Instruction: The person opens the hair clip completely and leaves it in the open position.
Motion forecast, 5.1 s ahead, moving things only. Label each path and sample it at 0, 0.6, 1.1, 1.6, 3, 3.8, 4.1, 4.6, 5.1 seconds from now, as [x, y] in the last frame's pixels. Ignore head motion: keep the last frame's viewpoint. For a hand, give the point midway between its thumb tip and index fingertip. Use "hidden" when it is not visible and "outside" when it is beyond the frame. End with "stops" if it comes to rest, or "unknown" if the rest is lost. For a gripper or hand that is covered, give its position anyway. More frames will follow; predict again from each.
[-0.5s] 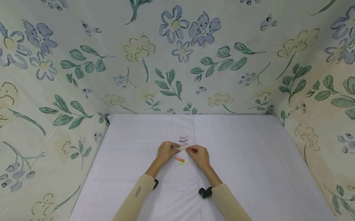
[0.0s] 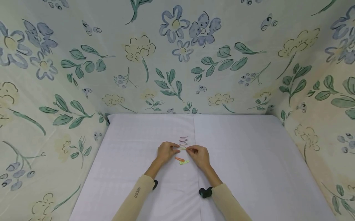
left hand: [182, 149] [182, 150] [181, 150] [179, 153] [180, 161] [181, 160] [182, 160] [183, 159] [184, 155]
right hand: [190, 150] [189, 150] [189, 150] [191, 151] [192, 153] [189, 159] [189, 160] [189, 157] [190, 156]

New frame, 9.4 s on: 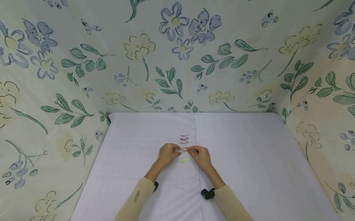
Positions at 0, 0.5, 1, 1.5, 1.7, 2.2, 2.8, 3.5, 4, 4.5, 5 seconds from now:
left hand: [184, 151] [183, 152] [181, 156] [185, 163] [184, 163] [184, 162] [184, 162] [185, 160] stops
right hand: [191, 151] [191, 151] [193, 151] [193, 158] [193, 159] [192, 160] [193, 160] [191, 159] stops

